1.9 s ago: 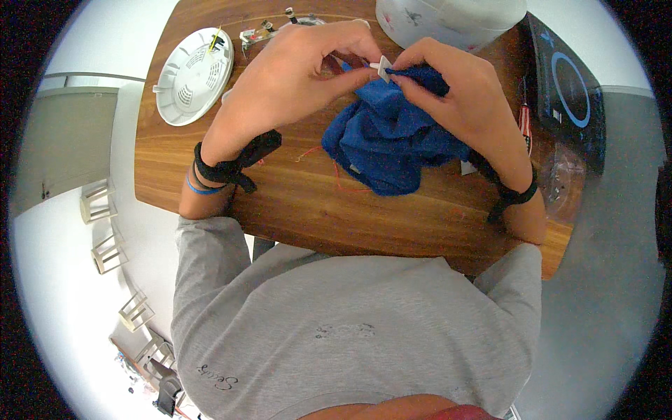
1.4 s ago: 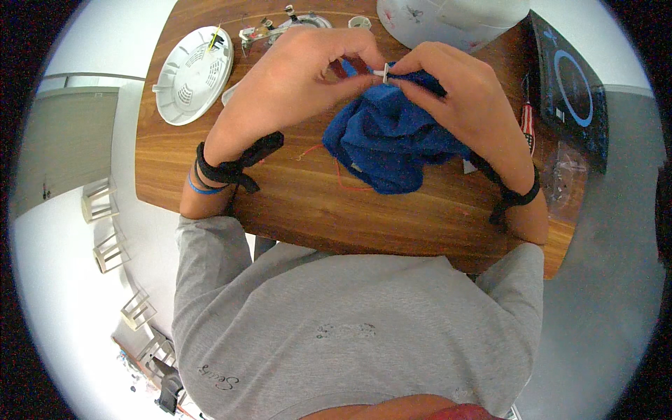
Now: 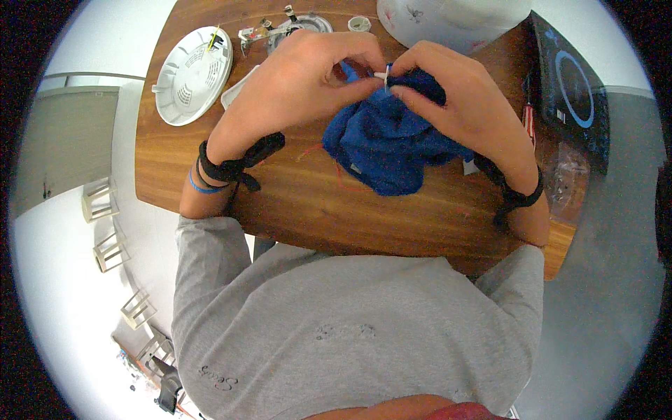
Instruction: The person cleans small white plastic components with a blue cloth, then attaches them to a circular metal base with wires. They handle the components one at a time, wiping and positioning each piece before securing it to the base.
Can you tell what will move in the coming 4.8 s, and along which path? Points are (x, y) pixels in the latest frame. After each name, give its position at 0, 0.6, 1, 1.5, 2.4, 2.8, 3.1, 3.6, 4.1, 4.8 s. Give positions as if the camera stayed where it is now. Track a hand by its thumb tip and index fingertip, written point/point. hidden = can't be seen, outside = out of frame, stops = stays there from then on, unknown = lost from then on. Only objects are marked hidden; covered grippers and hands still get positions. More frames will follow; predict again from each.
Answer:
small white plastic button piece: (385, 76) (385, 74) (388, 80) (380, 76) (389, 72) (394, 62) (397, 65) (400, 65) (391, 68) (390, 94)
left hand: (370, 86)/(378, 69) (369, 82)/(377, 65) (374, 87)/(380, 73) (374, 86)/(376, 68) (377, 83)/(393, 61) (380, 75)/(389, 54) (381, 75)/(390, 55) (384, 89)/(390, 69) (382, 82)/(393, 58) (376, 102)/(398, 89)
right hand: (396, 95)/(403, 70) (402, 88)/(407, 69) (398, 90)/(403, 72) (405, 78)/(412, 60) (407, 82)/(409, 63) (405, 75)/(410, 58) (405, 79)/(408, 62) (409, 87)/(418, 74) (403, 77)/(409, 56) (401, 115)/(407, 81)

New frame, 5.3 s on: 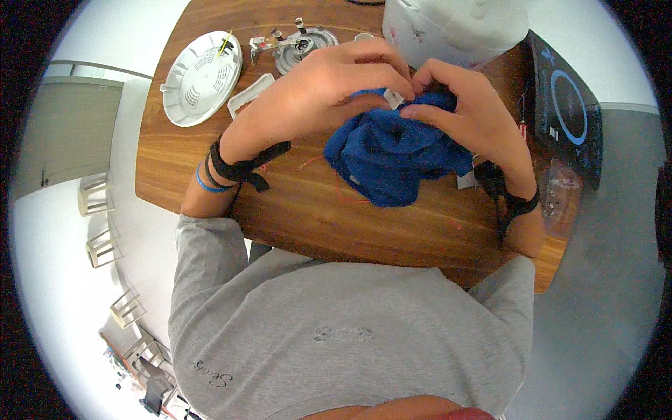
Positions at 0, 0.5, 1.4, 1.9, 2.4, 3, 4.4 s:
small white plastic button piece: (394, 99) (397, 106) (395, 88) (391, 81) (376, 79) (379, 99) (372, 73)
left hand: (381, 107)/(409, 92) (372, 110)/(404, 97) (389, 91)/(407, 78) (383, 93)/(398, 76) (378, 94)/(388, 78) (367, 102)/(390, 73) (303, 67)/(319, 30)
right hand: (406, 115)/(416, 92) (409, 107)/(415, 91) (413, 88)/(412, 68) (415, 86)/(421, 67) (407, 95)/(410, 83) (399, 100)/(405, 90) (420, 146)/(401, 100)

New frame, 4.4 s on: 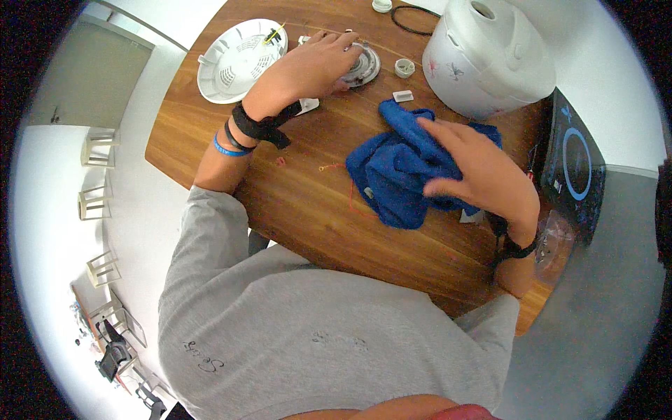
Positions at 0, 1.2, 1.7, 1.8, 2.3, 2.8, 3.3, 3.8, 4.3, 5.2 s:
blue cloth: (407, 166) (416, 171) (492, 153) (495, 153) (497, 147) (523, 168) (525, 174) (536, 154) (499, 173) (468, 175)
metal bracket with white wires: (471, 217) (471, 217) (471, 217) (471, 217) (471, 217) (479, 210) (472, 208) (450, 181) (466, 123) (453, 91)
circular metal heating base: (354, 65) (361, 113) (362, 120) (361, 115) (370, 120) stops
left hand: (340, 76)/(363, 46) (345, 116)/(357, 110) (345, 132)/(361, 118) (352, 145)/(370, 128) (417, 209)/(448, 197) (444, 203)/(459, 194) (442, 195)/(466, 197) (419, 166)/(437, 158) (438, 111)/(456, 108) (440, 127)/(470, 76)
right hand: (434, 174)/(426, 128) (432, 191)/(418, 172) (529, 155)/(520, 124) (532, 149)/(523, 121) (525, 149)/(531, 136) (554, 156)/(568, 146) (581, 156)/(590, 145) (606, 169)/(606, 151) (516, 140)/(529, 113) (461, 135)/(461, 110)

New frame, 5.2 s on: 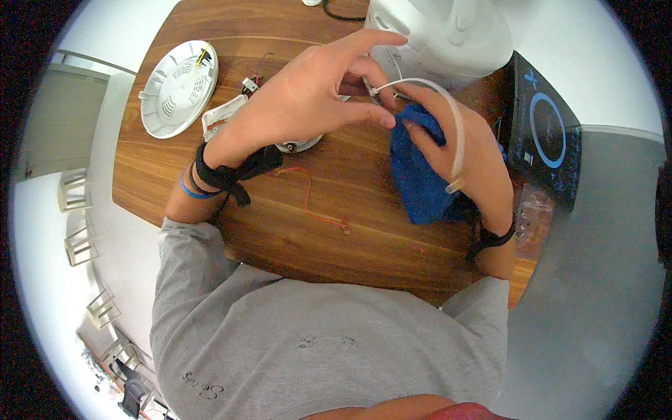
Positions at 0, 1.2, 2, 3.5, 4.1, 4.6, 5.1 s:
blue cloth: (422, 168) (428, 165) (430, 162) (433, 169) stops
metal bracket with white wires: (372, 90) (400, 107) (401, 105) (405, 95) (415, 112) stops
left hand: (381, 123)/(408, 59) (387, 134)/(411, 75) (382, 126)/(405, 83) (390, 119)/(405, 66) (390, 117)/(416, 94) (392, 123)/(421, 87) (393, 118)/(426, 91)
right hand: (408, 125)/(404, 98) (415, 115)/(419, 91) (418, 111)/(425, 89) (417, 121)/(426, 98) (420, 116)/(426, 91) (422, 130)/(430, 102) (421, 119)/(435, 98)

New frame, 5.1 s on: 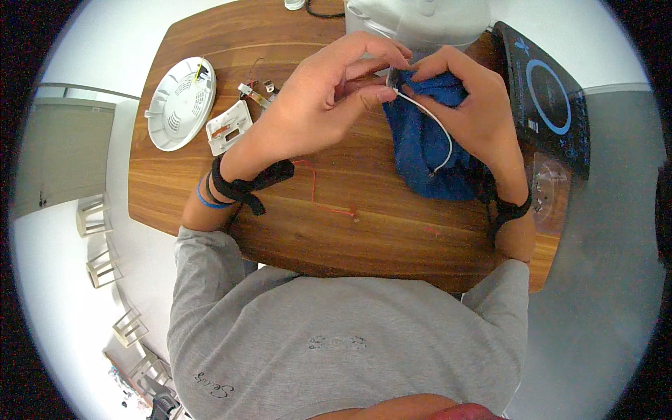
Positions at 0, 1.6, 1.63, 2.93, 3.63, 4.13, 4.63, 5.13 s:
blue cloth: (430, 142) (431, 141) (433, 138) (425, 141) (418, 163) (418, 161) (413, 164) (419, 155)
metal bracket with white wires: (393, 81) (397, 79) (398, 79) (387, 99) (378, 119) (388, 123) (379, 123) (390, 108)
left hand: (380, 97)/(405, 64) (386, 103)/(407, 49) (388, 104)/(408, 50) (385, 123)/(407, 61) (386, 131)/(416, 63) (392, 155)/(418, 64) (390, 148)/(417, 63) (388, 143)/(398, 87)
right hand: (409, 95)/(419, 72) (413, 98)/(426, 70) (415, 93)/(429, 65) (409, 94)/(412, 74) (395, 138)/(393, 116) (401, 125)/(398, 104) (390, 140)/(384, 113) (408, 111)/(412, 87)

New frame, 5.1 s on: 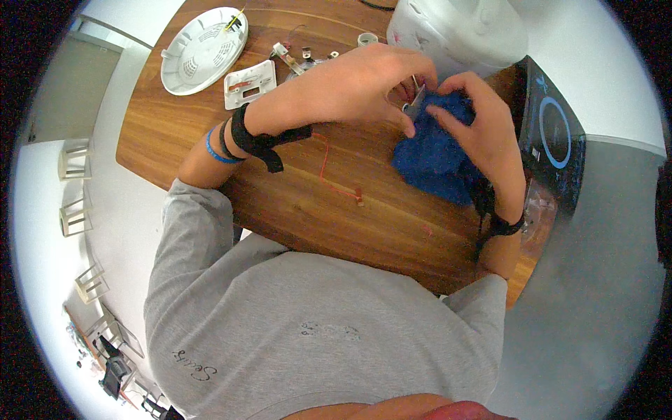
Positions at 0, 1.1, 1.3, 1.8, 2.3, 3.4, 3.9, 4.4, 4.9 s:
blue cloth: (435, 151) (432, 154) (448, 144) (440, 141) (478, 150) (423, 150) (395, 142) (394, 145) (398, 137)
metal bracket with white wires: (416, 103) (413, 107) (417, 112) (411, 118) (414, 121) hidden hidden hidden hidden
circular metal heating base: (313, 69) (313, 69) (313, 69) (315, 82) (317, 94) (323, 99) (326, 99) (333, 96) (331, 96)
left hand: (410, 133)/(433, 86) (404, 136)/(427, 92) (407, 133)/(433, 98) (387, 108)/(403, 79) (301, 105)/(335, 75) (323, 85)/(333, 80) (323, 90)/(339, 82) (328, 99)/(346, 83) (330, 91)/(343, 82)
right hand: (433, 109)/(443, 89) (437, 110)/(442, 94) (474, 97)/(476, 79) (441, 150)/(438, 101) (502, 158)/(511, 127) (429, 106)/(427, 86) (371, 110)/(360, 89) (380, 119)/(365, 97) (375, 106)/(363, 88)

